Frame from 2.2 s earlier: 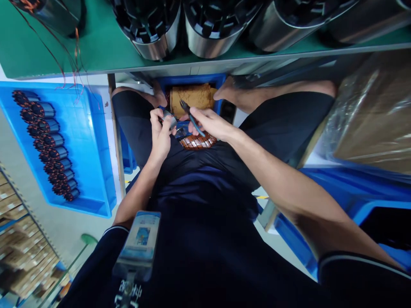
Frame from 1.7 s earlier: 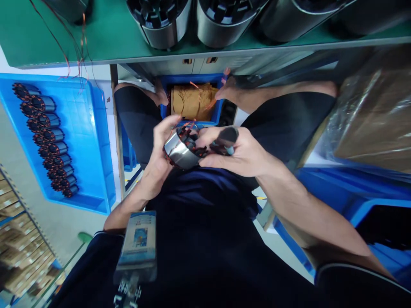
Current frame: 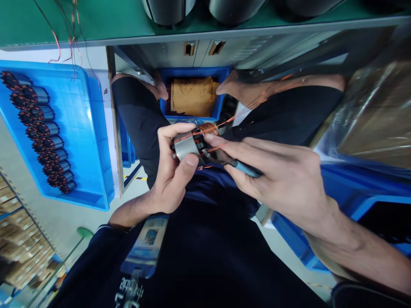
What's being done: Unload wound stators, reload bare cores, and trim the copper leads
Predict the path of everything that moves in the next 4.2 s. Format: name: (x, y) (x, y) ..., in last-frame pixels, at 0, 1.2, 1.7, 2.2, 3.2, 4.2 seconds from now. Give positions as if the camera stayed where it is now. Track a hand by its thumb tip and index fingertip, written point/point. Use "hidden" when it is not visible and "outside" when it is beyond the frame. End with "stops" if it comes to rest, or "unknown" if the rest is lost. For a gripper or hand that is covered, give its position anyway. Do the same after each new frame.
blue-handled wire cutters: (235, 163) (227, 140) (212, 150) (201, 157) (298, 185) (213, 175)
copper-wound stator: (189, 146) (140, 141) (61, 101) (40, 94) (38, 86) (38, 86)
copper-wound stator: outside outside outside outside (185, 160) (160, 130)
left hand: (191, 157)/(191, 129) (136, 153)/(126, 128) (72, 108)/(54, 92) (44, 99)/(12, 82) (212, 189)/(204, 149) (167, 148)/(154, 147)
right hand: (223, 161)/(198, 141) (212, 143)/(204, 124) unknown

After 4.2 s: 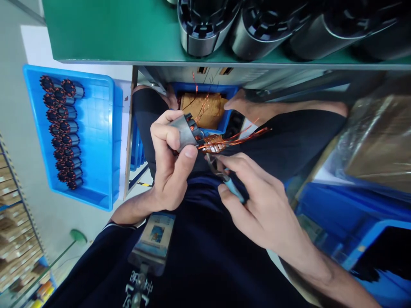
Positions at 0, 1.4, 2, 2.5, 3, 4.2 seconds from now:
blue-handled wire cutters: (226, 179) (197, 115) (241, 147) (250, 168) (247, 172) (237, 164)
copper-wound stator: (185, 134) (187, 114) (214, 140) (204, 143) (211, 149) (206, 149)
left hand: (194, 149)/(177, 148) (189, 111)/(186, 111) (198, 157)/(208, 118) (207, 150)/(209, 126) (214, 166)/(221, 130) (208, 157)/(203, 138)
right hand: (222, 182)/(203, 161) (193, 110)/(195, 124) (211, 161)/(219, 156) (233, 167)/(219, 140) (230, 169)/(216, 148) (225, 162)/(211, 145)

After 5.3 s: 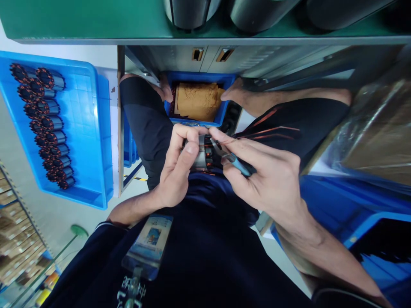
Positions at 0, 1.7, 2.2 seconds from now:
blue-handled wire cutters: (231, 158) hidden (366, 182)
copper-wound stator: (202, 151) (45, 111) (28, 102)
left hand: (195, 146)/(198, 149) (64, 109)/(60, 108) (111, 92)/(106, 85)

